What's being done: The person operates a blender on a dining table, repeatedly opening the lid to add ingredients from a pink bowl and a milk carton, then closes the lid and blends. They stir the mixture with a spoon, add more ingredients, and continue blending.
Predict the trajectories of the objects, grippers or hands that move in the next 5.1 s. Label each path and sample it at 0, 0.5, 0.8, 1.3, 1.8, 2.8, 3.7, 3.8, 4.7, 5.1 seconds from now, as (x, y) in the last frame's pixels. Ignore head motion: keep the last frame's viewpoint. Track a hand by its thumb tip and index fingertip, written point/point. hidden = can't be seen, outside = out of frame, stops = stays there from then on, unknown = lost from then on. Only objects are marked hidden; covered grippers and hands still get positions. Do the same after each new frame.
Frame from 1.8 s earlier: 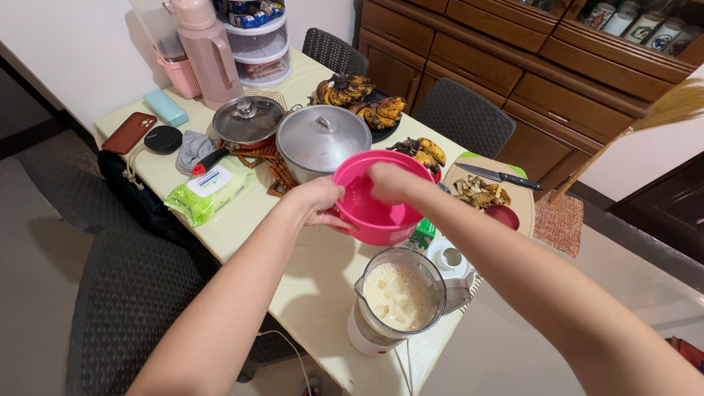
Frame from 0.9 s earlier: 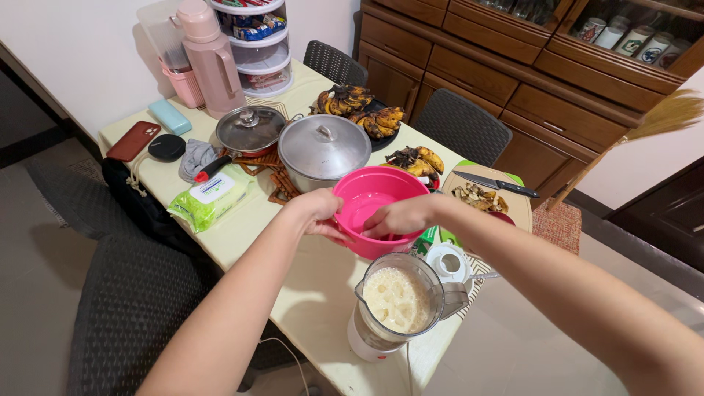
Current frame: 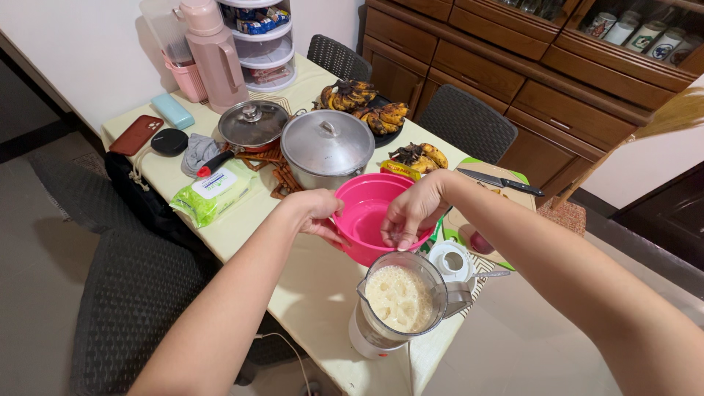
pink plastic bowl: (380, 218) (376, 217) (364, 214) (345, 232) (335, 247) (328, 254) stops
white blender lid: (451, 262) (451, 262) (451, 262) (451, 262) (440, 263) (411, 281) (417, 305) (417, 307) (414, 312) (412, 304)
left hand: (340, 213)/(349, 214) (336, 211)/(345, 211) (330, 213)/(341, 204) (316, 238)/(326, 234) (316, 254)/(304, 255) (461, 290)/(392, 225) (455, 337)/(398, 266) (457, 337)/(398, 266) (449, 344)/(404, 264) (450, 336)/(402, 261)
right hand: (403, 249)/(396, 249) (410, 238)/(399, 237) (423, 268)/(399, 264) (469, 225)/(453, 213) (437, 285)/(447, 241) (457, 334)/(444, 223) (459, 267)/(444, 281) (460, 268)/(443, 280) (452, 268)/(441, 280) (453, 268)/(441, 281)

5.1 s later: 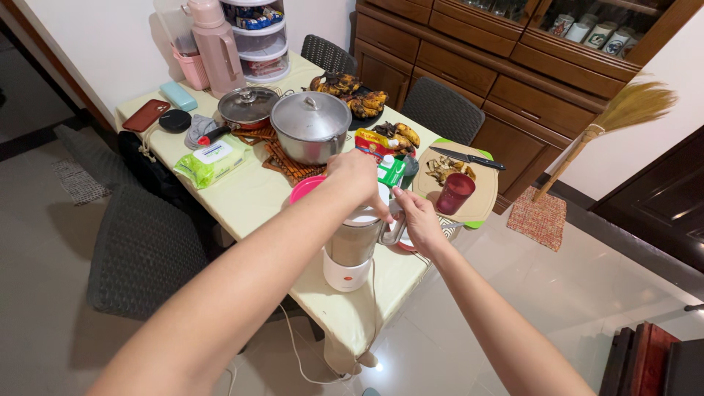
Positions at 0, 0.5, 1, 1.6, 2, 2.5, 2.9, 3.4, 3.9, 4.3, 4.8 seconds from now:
gray cloth: (200, 130) (200, 130) (200, 130) (200, 130) (200, 130) (200, 130) (213, 137) (207, 137) (239, 35) (376, 20) (416, 240)
left hand: (386, 225)/(356, 180) (395, 218)/(354, 182) (369, 230)/(355, 185) (365, 240)/(355, 190) (338, 168)/(321, 127) (191, 120)/(192, 115) (212, 147)/(196, 151) (209, 135)/(201, 134) (233, 38)/(251, 50) outside (402, 134)/(401, 122)
right hand: (398, 190)/(390, 202) (400, 193)/(390, 200) (399, 190)/(390, 202) (401, 190)/(390, 199) (364, 116)/(363, 125) (203, 83)/(194, 81) (205, 117)/(205, 114) (193, 91)/(198, 88) (251, 26)/(254, 38) outside (418, 238)/(431, 227)

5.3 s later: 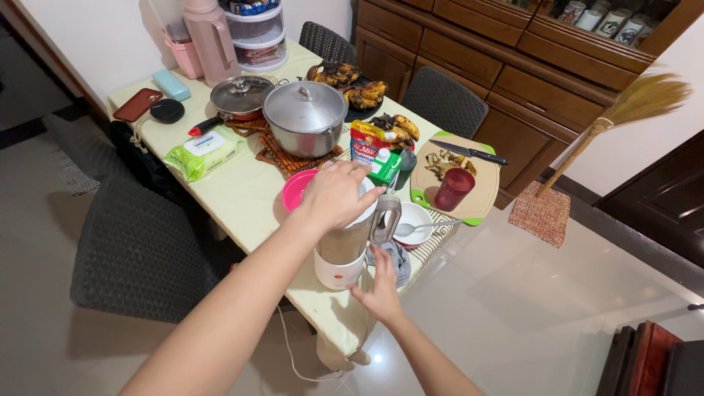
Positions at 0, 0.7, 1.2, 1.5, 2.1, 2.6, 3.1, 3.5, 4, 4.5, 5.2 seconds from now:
left hand: (381, 190)/(367, 167) (376, 190)/(372, 160) (376, 186)/(374, 156) (373, 184)/(371, 152) (376, 184)/(372, 150) (373, 188)/(368, 154) (374, 193)/(374, 162) stops
right hand: (351, 285)/(375, 247) (332, 285)/(370, 247) (343, 292)/(385, 249) (348, 293)/(390, 251) (335, 297)/(375, 251) (336, 296)/(376, 253) (339, 298)/(379, 254) (340, 302)/(379, 258) (338, 300)/(376, 260) (336, 296)/(374, 257) (334, 289)/(370, 256)

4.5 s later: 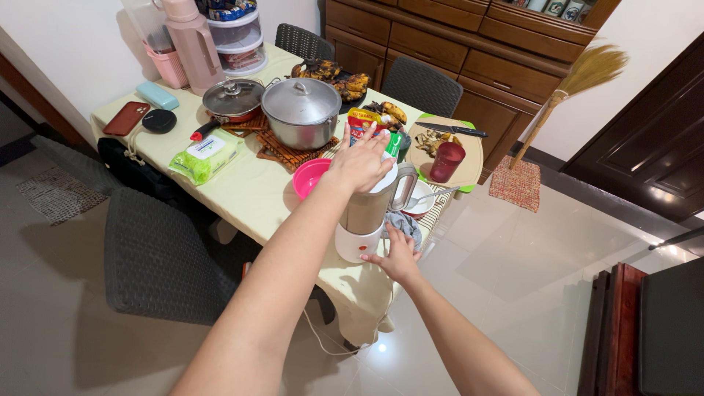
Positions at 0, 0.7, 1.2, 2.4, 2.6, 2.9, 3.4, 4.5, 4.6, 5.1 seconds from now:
right hand: (361, 262)/(389, 224) (358, 256)/(385, 223) (359, 254)/(383, 223) (357, 255)/(378, 223) stops

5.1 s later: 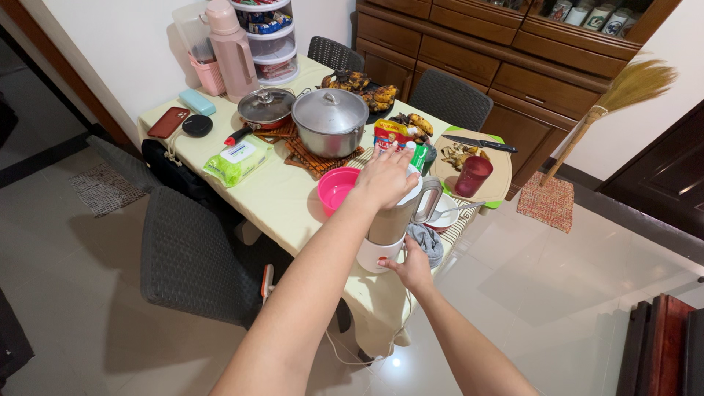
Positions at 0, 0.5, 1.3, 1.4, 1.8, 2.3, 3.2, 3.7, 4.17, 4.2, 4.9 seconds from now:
white blender lid: (399, 188) (399, 188) (399, 188) (400, 188) (400, 189) (397, 187) (386, 183) (389, 183) (390, 184) (390, 183) (389, 175)
left hand: (416, 175)/(409, 149) (416, 175)/(409, 147) (416, 175)/(409, 149) (416, 175)/(409, 149) (417, 176)/(410, 150) (420, 171)/(408, 143) (404, 227)/(369, 178) stops
right hand: (379, 265)/(397, 235) (377, 265)/(399, 234) (378, 265)/(398, 235) (379, 266)/(398, 236) (379, 266)/(402, 236) (398, 261)/(411, 232) (394, 220)/(382, 158) (412, 217)/(372, 160) (419, 214)/(373, 156) (419, 214)/(374, 156) (404, 204)/(391, 149)

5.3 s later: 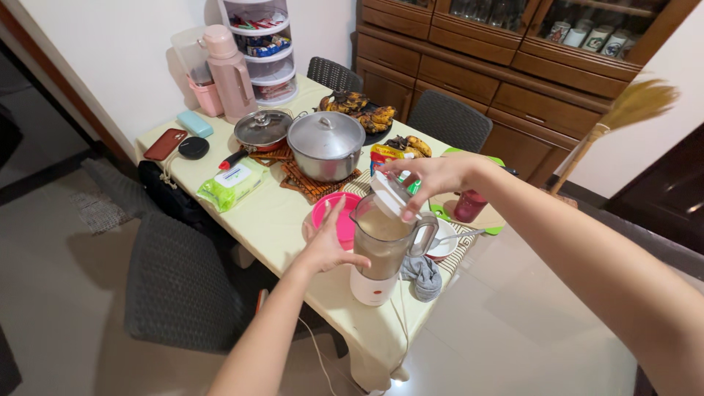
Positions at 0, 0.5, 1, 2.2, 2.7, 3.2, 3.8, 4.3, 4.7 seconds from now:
white blender lid: (393, 196) (412, 192) (408, 161) (352, 150) (351, 156) (356, 162) stops
metal spoon: (453, 236) (453, 236) (454, 237) (394, 220) (385, 227) (377, 212) (381, 215) (382, 213) (396, 221)
left hand: (369, 267)/(339, 196) (422, 235)/(394, 130) (427, 186)/(400, 135) (359, 127)/(347, 135) (352, 131)/(341, 141) (348, 141)/(346, 149) (351, 142)/(345, 152) stops
right hand: (409, 220)/(380, 173) (427, 195)/(406, 176) (473, 216)/(478, 233) (396, 219)/(400, 218) (390, 228)/(392, 223) (377, 209)/(385, 211) (384, 217)/(386, 215) (393, 211)/(394, 207) (389, 213)/(397, 213)

